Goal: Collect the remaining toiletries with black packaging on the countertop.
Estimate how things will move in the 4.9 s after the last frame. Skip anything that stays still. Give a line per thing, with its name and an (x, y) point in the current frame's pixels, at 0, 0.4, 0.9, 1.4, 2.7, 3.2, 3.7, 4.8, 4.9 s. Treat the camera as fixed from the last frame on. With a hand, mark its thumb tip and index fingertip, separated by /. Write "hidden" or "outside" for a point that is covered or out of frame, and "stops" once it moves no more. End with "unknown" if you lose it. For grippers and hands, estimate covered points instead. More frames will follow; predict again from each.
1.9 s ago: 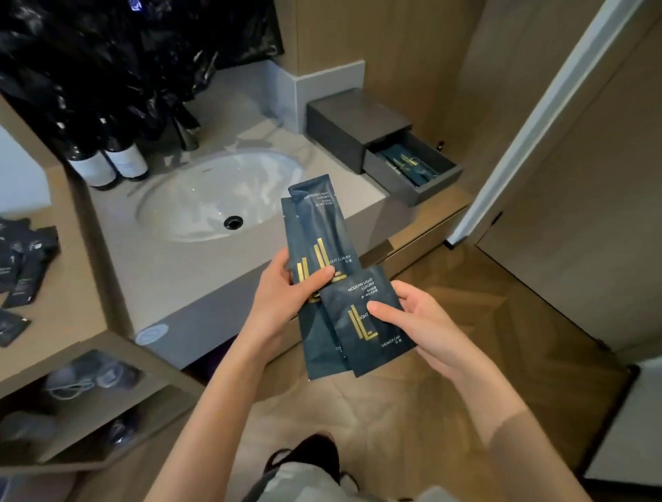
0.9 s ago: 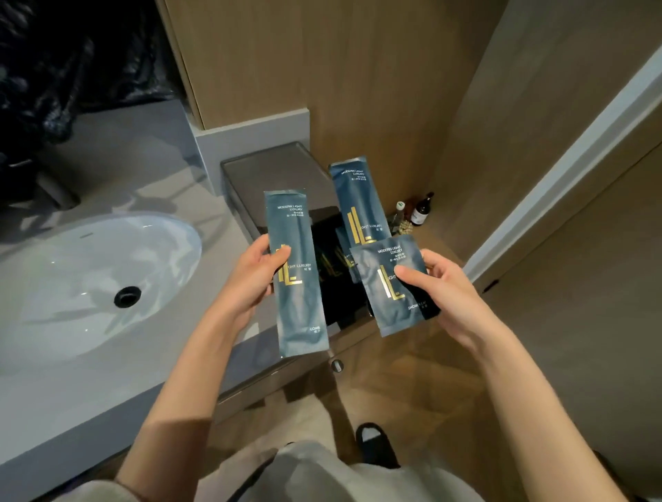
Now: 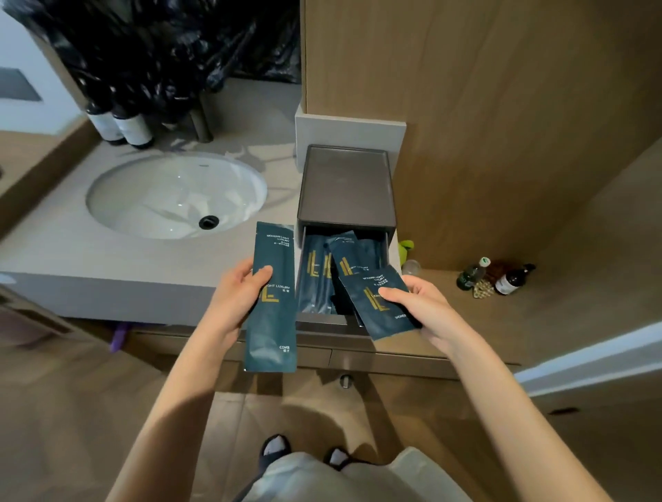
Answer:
long teal amenity packet: (272, 297) (250, 295) (252, 288) (249, 289) (340, 274) (339, 268) (333, 270) stops
long teal amenity packet: (355, 269) (331, 252) (353, 251) (354, 252) (362, 249) stops
small square teal sachet: (382, 302) (338, 285) (333, 283) (337, 284) (405, 271) (391, 278) (379, 272) (362, 261) (361, 261)
left hand: (271, 265)/(281, 261) (250, 263)/(261, 259) (250, 258)/(262, 253) (248, 259)/(259, 253) (332, 253)/(331, 233) (340, 303)/(347, 276) (321, 285)/(323, 254) (317, 298)/(325, 262) (317, 298)/(325, 264)
right hand: (376, 290)/(373, 283) (332, 267)/(351, 255) (332, 271)/(332, 270) (334, 268)/(341, 266) (416, 260)/(415, 257) (402, 268)/(401, 265) (390, 261)/(386, 260) (373, 255)/(360, 254) (372, 257)/(357, 254)

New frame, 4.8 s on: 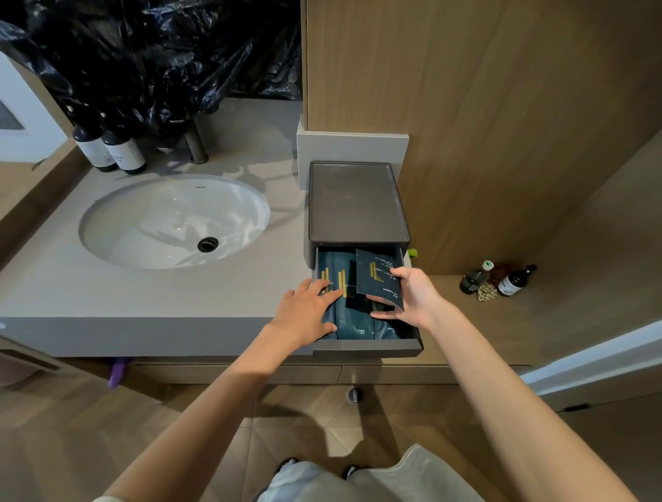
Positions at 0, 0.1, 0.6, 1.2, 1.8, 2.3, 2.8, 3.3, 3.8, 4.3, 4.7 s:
small square teal sachet: (380, 279) (379, 280) (382, 287) (390, 296) (371, 297) (377, 308) (376, 308) (376, 308) (376, 308) (376, 308) hidden
left hand: (337, 322)/(341, 283) (337, 323)/(341, 285) (349, 322)/(348, 283) (340, 320)/(337, 279) (339, 320)/(338, 279) (334, 322)/(336, 278) (333, 317)/(334, 278) (343, 314)/(343, 289) (276, 306)/(269, 272) outside outside
right hand: (391, 274)/(376, 272) (390, 276)/(374, 273) (387, 270)/(391, 272) (382, 327)/(374, 279) (369, 335)/(359, 266) (364, 334)/(348, 278) (367, 321)/(361, 289) (383, 324)/(363, 298) (360, 288)/(348, 259) (64, 349)/(53, 338) outside

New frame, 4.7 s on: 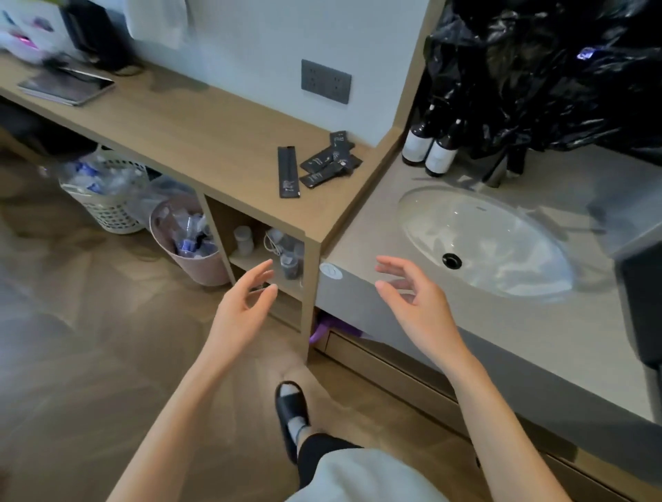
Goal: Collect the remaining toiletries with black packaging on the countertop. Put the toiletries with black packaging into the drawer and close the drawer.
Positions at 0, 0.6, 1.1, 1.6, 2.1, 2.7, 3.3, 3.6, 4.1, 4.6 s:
black toothbrush packet: (288, 171) (288, 171) (287, 171) (271, 166) (263, 162) (260, 160) (263, 140) (278, 120) (324, 192) (451, 333)
black toothbrush packet: (341, 151) (341, 151) (338, 147) (336, 156) (328, 163) (321, 171) (309, 155) (313, 142) (351, 230) (493, 409)
black toothbrush packet: (323, 158) (323, 158) (323, 158) (323, 158) (323, 158) (326, 157) (306, 136) (311, 114) (359, 178) (511, 329)
left hand: (275, 286)/(272, 257) (264, 161)/(263, 153) (289, 171)/(299, 164) (278, 164)/(284, 160) (265, 163)/(273, 153) (262, 160)/(273, 145) (268, 135)/(274, 111) (283, 116)/(295, 104) (345, 177)/(354, 179) (500, 331)/(482, 332)
right hand: (379, 280)/(377, 258) (316, 136)/(320, 129) (324, 159)/(343, 149) (330, 165)/(341, 162) (305, 157)/(334, 161) (304, 171)/(328, 172) (288, 147)/(306, 147) (286, 130)/(311, 127) (325, 213)/(353, 205) (458, 377)/(499, 386)

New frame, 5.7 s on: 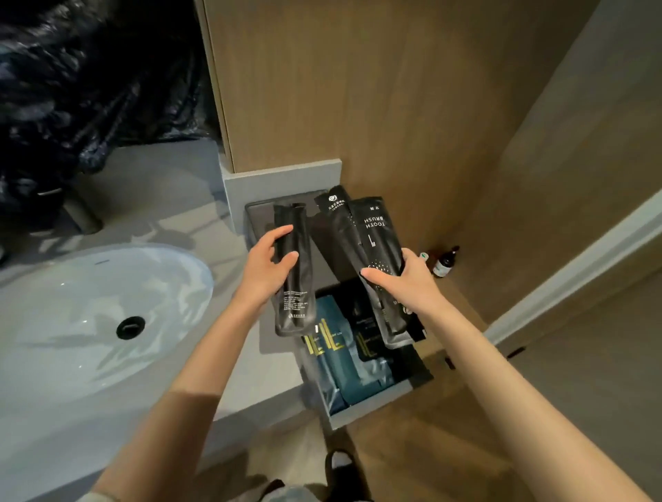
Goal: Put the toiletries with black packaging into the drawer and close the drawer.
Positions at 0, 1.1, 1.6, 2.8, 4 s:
black toothbrush packet: (294, 269) (298, 249) stops
black toothbrush packet: (385, 267) (345, 208) (339, 215) (361, 211) (437, 260)
black toothbrush packet: (355, 248) (306, 208) (273, 214) (265, 281) (389, 334)
black toothbrush packet: hidden hidden (311, 208) (342, 241) (342, 241)
left hand: (296, 253)/(296, 227) (305, 202)/(301, 212) (266, 212)/(267, 217) (253, 263)/(249, 257) (428, 326)/(411, 326)
right hand: (362, 268)/(378, 256) (332, 224)/(335, 208) (323, 218)/(327, 208) (354, 223)/(354, 222) (419, 277)/(405, 257)

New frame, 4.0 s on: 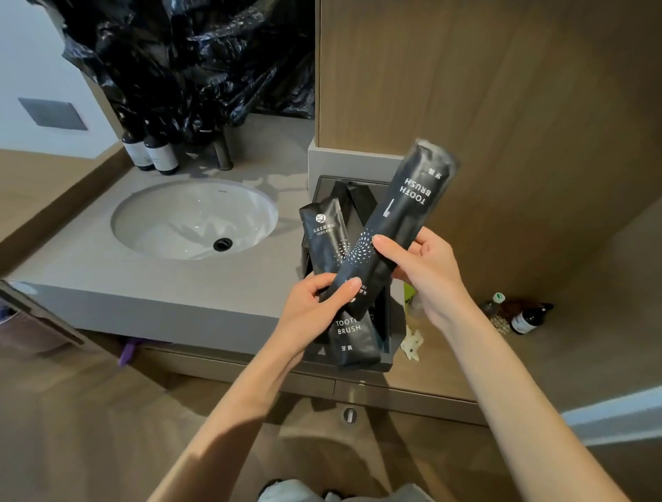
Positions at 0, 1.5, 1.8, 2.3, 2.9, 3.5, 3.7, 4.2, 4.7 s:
black toothbrush packet: (391, 228) (339, 318) (321, 303) (313, 298) (305, 297) (305, 299) (300, 286) stops
black toothbrush packet: (337, 279) (253, 279) (245, 287) (243, 286) (243, 290) (244, 288) (254, 287) (323, 308) (358, 333)
left hand: (362, 279)/(363, 286) (260, 286)/(270, 270) (253, 292)/(264, 275) (250, 289)/(261, 272) (251, 293)/(261, 277) (253, 290)/(264, 274) (265, 290)/(269, 273) (330, 307)/(310, 292) (306, 297)/(310, 272)
right hand: (375, 239)/(379, 225) (351, 301)/(342, 302) (334, 288)/(335, 284) (331, 285)/(335, 281) (312, 331)/(315, 279) (306, 329)/(312, 273) (315, 287)/(314, 269) (340, 279)/(337, 281) (368, 301)/(367, 304)

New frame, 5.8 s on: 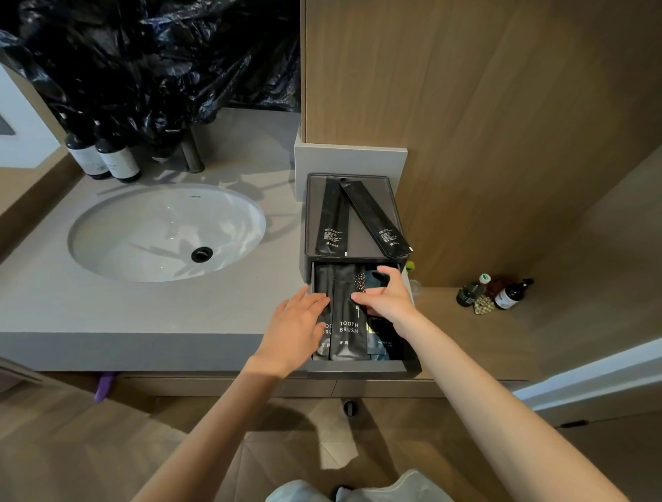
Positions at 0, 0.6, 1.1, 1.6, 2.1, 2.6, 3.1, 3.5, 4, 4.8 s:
black toothbrush packet: (333, 216) (333, 216) (333, 216) (333, 216) (333, 216) (332, 211) (334, 195) (324, 202) (314, 246) (305, 277)
black toothbrush packet: (375, 218) (375, 218) (375, 218) (375, 218) (375, 218) (367, 210) (390, 212) (392, 215) (350, 272) (404, 324)
left hand: (324, 317)/(329, 289) (325, 321)/(331, 291) (325, 322)/(329, 291) (327, 321)/(330, 291) (334, 232)/(329, 210) (344, 238)/(332, 210) (320, 225)/(322, 186) (314, 223)/(338, 205) (316, 245)/(328, 258) (314, 290)/(323, 278)
right hand: (352, 295)/(374, 271) (355, 309)/(359, 274) (345, 344)/(339, 283) (343, 345)/(340, 288) (378, 235)/(378, 218) (377, 235)/(380, 209) (405, 224)/(396, 217) (409, 239)/(400, 225) (376, 298)/(370, 279) (414, 324)/(412, 308)

